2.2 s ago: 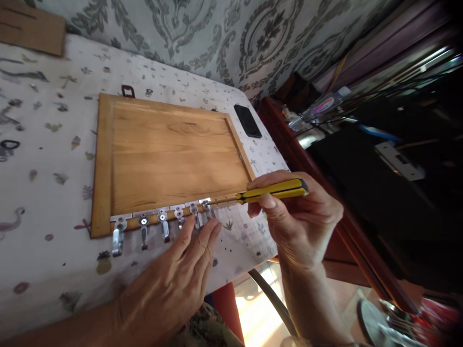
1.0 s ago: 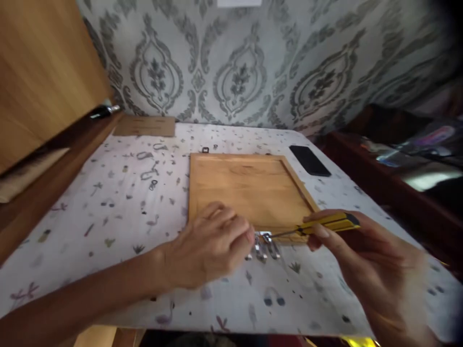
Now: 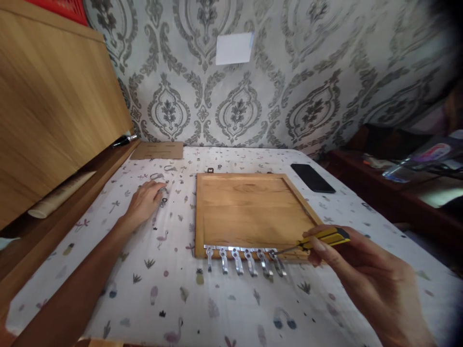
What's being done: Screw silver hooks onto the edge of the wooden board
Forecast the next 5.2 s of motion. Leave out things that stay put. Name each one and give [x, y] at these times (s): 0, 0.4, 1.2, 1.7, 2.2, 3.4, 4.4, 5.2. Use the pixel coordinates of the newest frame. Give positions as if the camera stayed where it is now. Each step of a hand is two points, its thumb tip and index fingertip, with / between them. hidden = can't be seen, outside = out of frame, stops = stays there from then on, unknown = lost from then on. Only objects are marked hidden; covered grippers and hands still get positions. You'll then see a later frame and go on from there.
yellow and black screwdriver: [317, 241] [318, 242] [319, 241] [318, 240] [320, 244] [321, 245] [333, 247] [331, 246]
left hand: [160, 192]/[166, 187] [157, 188]/[164, 184] [158, 187]/[162, 185] [163, 188]/[166, 193] [167, 193]/[167, 200] [200, 212]/[199, 213] [271, 252]/[273, 262] [272, 255]/[273, 264]
right hand: [303, 239]/[305, 239] [303, 235]/[305, 239] [305, 239]/[308, 240] [304, 238]/[306, 240] [307, 238]/[312, 244] [312, 242]/[315, 247] [317, 247]/[320, 248] [316, 242]/[324, 248]

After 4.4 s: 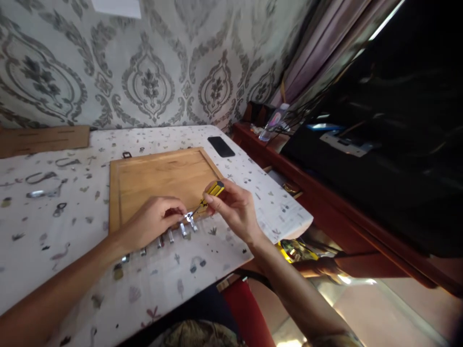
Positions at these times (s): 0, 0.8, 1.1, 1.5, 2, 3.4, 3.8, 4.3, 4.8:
left hand: [182, 217]/[185, 224] [187, 219]/[187, 226] [189, 219]/[187, 226] [187, 220]/[187, 228] [188, 218]/[184, 227] stops
right hand: [197, 200]/[206, 200] [197, 197]/[208, 199] [197, 196]/[207, 196] [201, 195]/[209, 196] [203, 197]/[207, 196] stops

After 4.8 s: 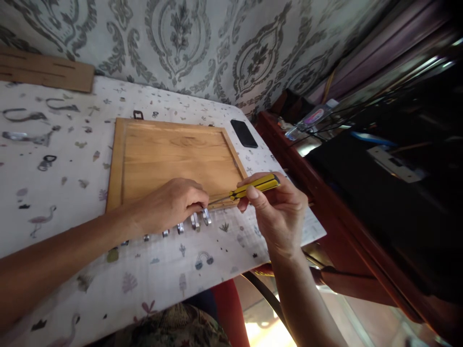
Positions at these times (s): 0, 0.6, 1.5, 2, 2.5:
yellow and black screwdriver: [248, 189] [249, 191] [249, 193] [249, 192] [254, 197]
left hand: [203, 203]/[200, 216] [200, 206]/[202, 215] [191, 204]/[198, 218] unknown

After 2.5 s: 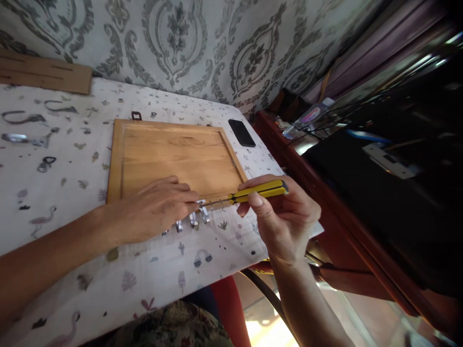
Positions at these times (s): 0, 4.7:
yellow and black screwdriver: [250, 194] [233, 187]
right hand: [244, 192]/[247, 190] [251, 178]/[247, 160]

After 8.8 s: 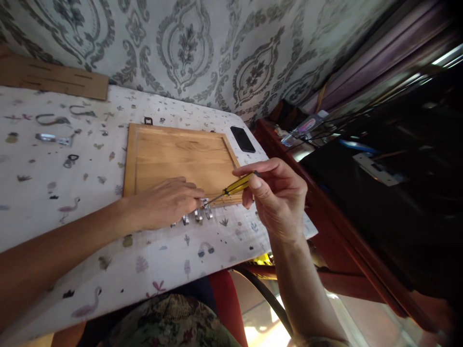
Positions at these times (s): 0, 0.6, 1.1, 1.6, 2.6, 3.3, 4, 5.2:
right hand: [246, 177]/[248, 174] [246, 177]/[248, 175] [249, 177]/[244, 170] [254, 176]/[244, 163] [246, 179]/[248, 174] [253, 179]/[242, 164] stops

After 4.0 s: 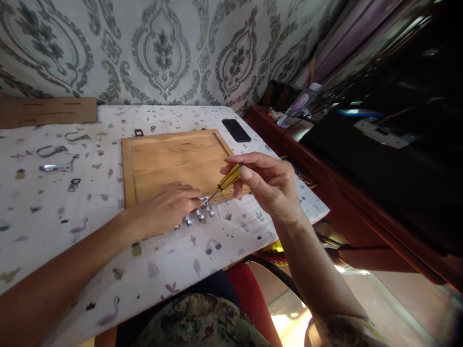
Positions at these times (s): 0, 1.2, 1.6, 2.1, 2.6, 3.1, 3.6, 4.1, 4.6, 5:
right hand: [237, 171]/[228, 162] [236, 170]/[228, 160] [235, 173]/[228, 164] [228, 178]/[233, 172] [228, 175]/[227, 171] [229, 174]/[225, 166] [231, 174]/[222, 159] [229, 176]/[224, 164] [219, 179]/[223, 172] [226, 177]/[223, 167]

